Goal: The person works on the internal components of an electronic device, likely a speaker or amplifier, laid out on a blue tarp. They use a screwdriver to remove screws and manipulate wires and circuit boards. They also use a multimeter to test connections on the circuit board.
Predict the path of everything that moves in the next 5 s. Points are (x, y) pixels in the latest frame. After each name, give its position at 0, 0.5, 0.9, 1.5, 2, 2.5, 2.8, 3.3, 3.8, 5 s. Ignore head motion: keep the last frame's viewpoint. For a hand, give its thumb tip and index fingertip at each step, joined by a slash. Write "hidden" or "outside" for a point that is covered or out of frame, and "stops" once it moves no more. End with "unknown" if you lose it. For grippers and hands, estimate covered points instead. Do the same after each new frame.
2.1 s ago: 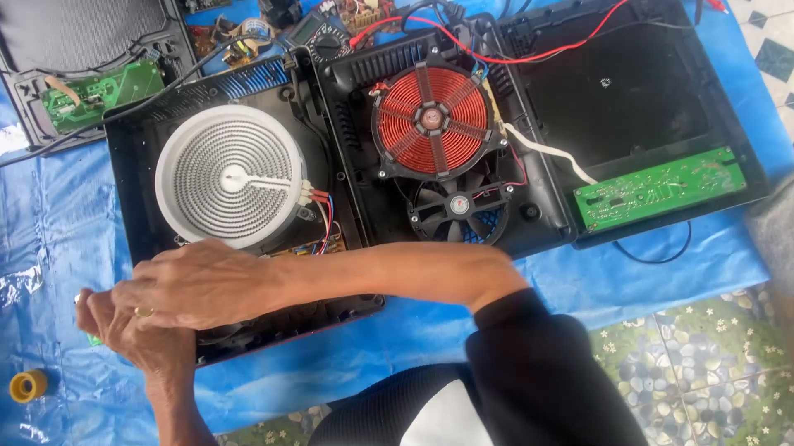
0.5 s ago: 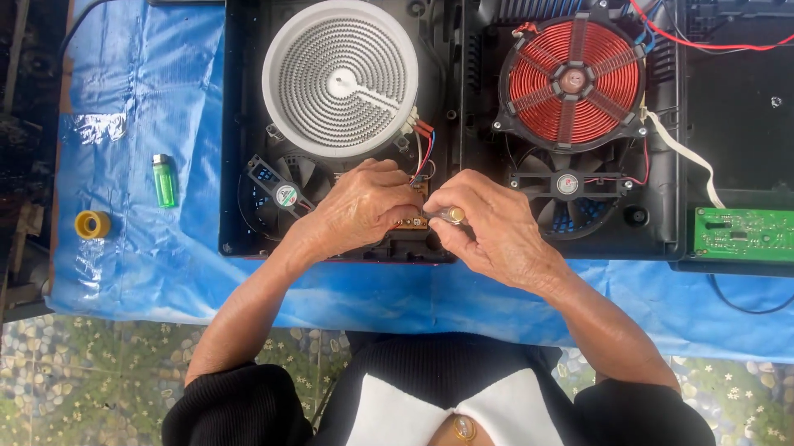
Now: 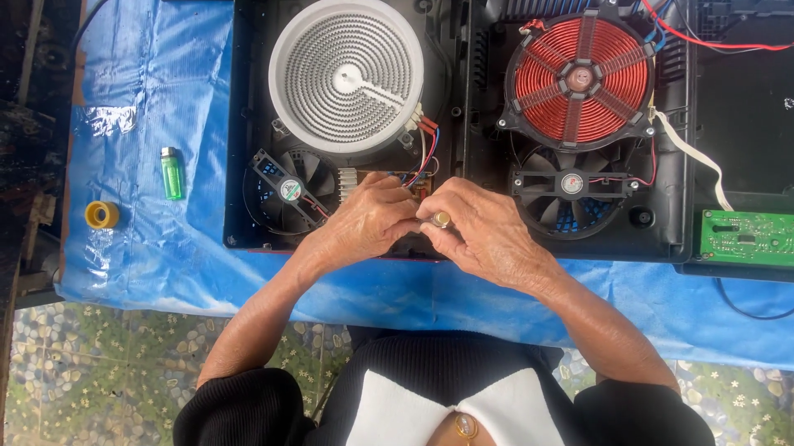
clear tester screwdriver with brass cap: (435, 219) hidden hidden hidden hidden hidden hidden (388, 206) (355, 220) (356, 222)
left hand: (428, 232)/(414, 223) (424, 230)/(404, 230) (414, 229)/(400, 232) (410, 223)/(397, 234) (396, 219)/(381, 233) (393, 222)/(388, 224) (391, 214)/(380, 221) (311, 207)/(319, 199) (312, 204)/(319, 199) (360, 219)/(360, 223)
right hand: (430, 221)/(427, 215) (398, 236)/(407, 225) (384, 246)/(405, 243) (386, 243)/(406, 243) (373, 221)/(381, 225) (369, 213)/(363, 215) (370, 212)/(375, 216) (392, 212)/(377, 190) (361, 224)/(348, 210) (344, 230)/(337, 205)

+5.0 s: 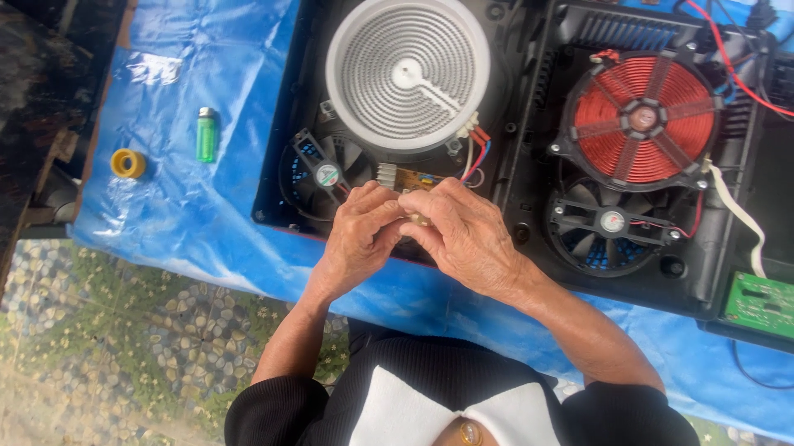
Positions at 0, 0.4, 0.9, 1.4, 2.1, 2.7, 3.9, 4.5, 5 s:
clear tester screwdriver with brass cap: (417, 219) (431, 219) (760, 170) outside outside outside hidden hidden hidden
left hand: (417, 216)/(414, 220) (447, 222)/(435, 211) (572, 165)/(594, 139) (674, 56)/(712, 24) (686, 34)/(726, 7) (686, 39)/(715, 18) outside outside (747, 16)/outside
right hand: (402, 224)/(402, 199) (431, 223)/(425, 196) (747, 162)/(782, 141) outside outside outside outside outside outside

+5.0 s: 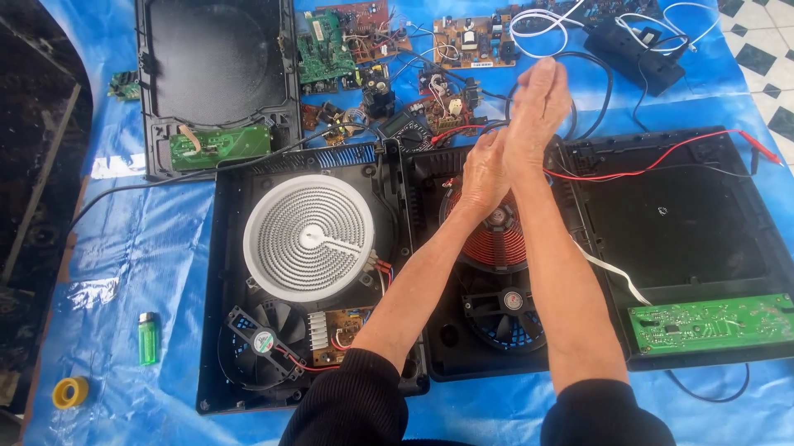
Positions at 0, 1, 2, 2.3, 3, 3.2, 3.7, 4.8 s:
left hand: (518, 162)/(512, 139) (507, 151)/(508, 139) (505, 151)/(498, 153) (513, 150)/(500, 152) (506, 148)/(511, 151) (496, 150)/(506, 153) (511, 150)/(504, 145) (496, 151)/(500, 151)
right hand: (548, 64)/(527, 88) (506, 58)/(513, 89) (497, 108)/(518, 110) (499, 108)/(528, 113) (487, 108)/(506, 98) (497, 91)/(492, 88) (485, 68)/(494, 114) (475, 109)/(496, 108)

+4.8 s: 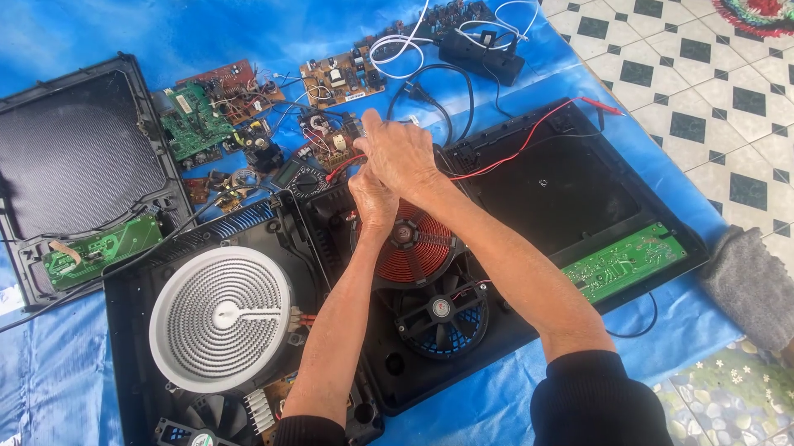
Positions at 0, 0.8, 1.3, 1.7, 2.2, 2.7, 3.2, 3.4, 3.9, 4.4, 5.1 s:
right hand: (355, 138)/(374, 133) (369, 134)/(385, 125) (368, 141)/(378, 122) (368, 105)/(360, 123) (363, 104)/(368, 118) (366, 139)/(375, 123) (364, 142)/(376, 128) (360, 141)/(380, 129) (370, 146)/(375, 130) (367, 139)/(383, 130) (380, 138)/(392, 131)

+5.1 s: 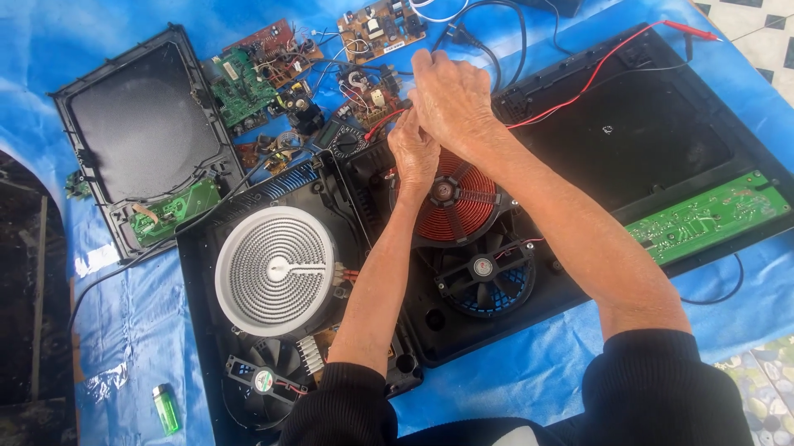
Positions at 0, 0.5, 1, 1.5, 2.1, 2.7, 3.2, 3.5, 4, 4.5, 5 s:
clear tester screwdriver with brass cap: hidden hidden hidden hidden hidden hidden hidden (684, 111) (720, 188) (678, 181) (547, 196)
left hand: (438, 124)/(432, 108) (439, 125)/(430, 105) (446, 127)/(436, 122) (443, 126)/(433, 125) (438, 123)/(431, 131) (452, 126)/(442, 119) (449, 112)/(446, 111) (467, 115)/(469, 116) (562, 131)/(569, 121) (468, 172)/(475, 165) (483, 247)/(492, 223)
right hand: (421, 88)/(432, 79) (413, 91)/(426, 70) (417, 85)/(426, 69) (412, 102)/(417, 80) (419, 93)/(422, 81) (416, 101)/(416, 74) (444, 109)/(453, 90) (712, 101)/(719, 94) (765, 191)/(758, 194) (681, 187)/(720, 181) (543, 194)/(557, 184)

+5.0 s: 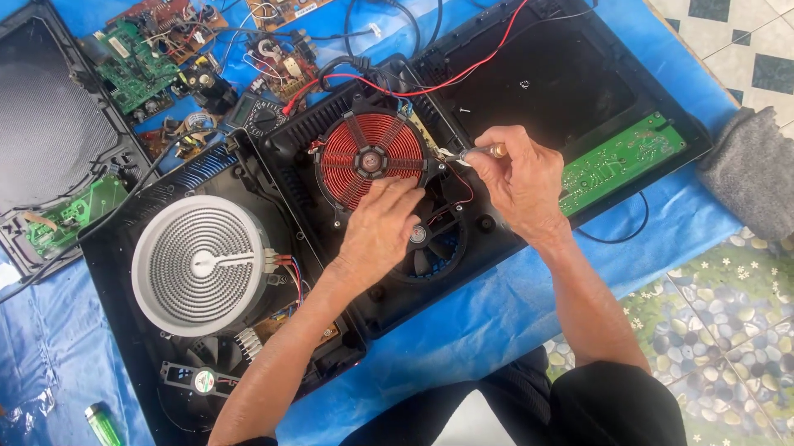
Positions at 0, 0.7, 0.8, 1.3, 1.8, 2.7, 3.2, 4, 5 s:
clear tester screwdriver with brass cap: (473, 154) (474, 155) (474, 155) (441, 136) (434, 125) (444, 118) (450, 114) (435, 117) (451, 124)
left hand: (418, 213)/(424, 187) (422, 226)/(423, 198) (422, 226)/(423, 200) (438, 174)/(438, 149) (440, 156)/(445, 147) (446, 157)/(447, 147) (454, 151)/(444, 137) (447, 142)/(434, 139) (457, 157)/(446, 151)
right hand: (468, 152)/(481, 140) (469, 149)/(485, 142) (469, 149)/(485, 143) (430, 132)/(454, 123) (413, 132)/(442, 113) (406, 101)/(420, 131) (426, 125)/(442, 109) (430, 134)/(435, 116) (449, 131)/(435, 113)

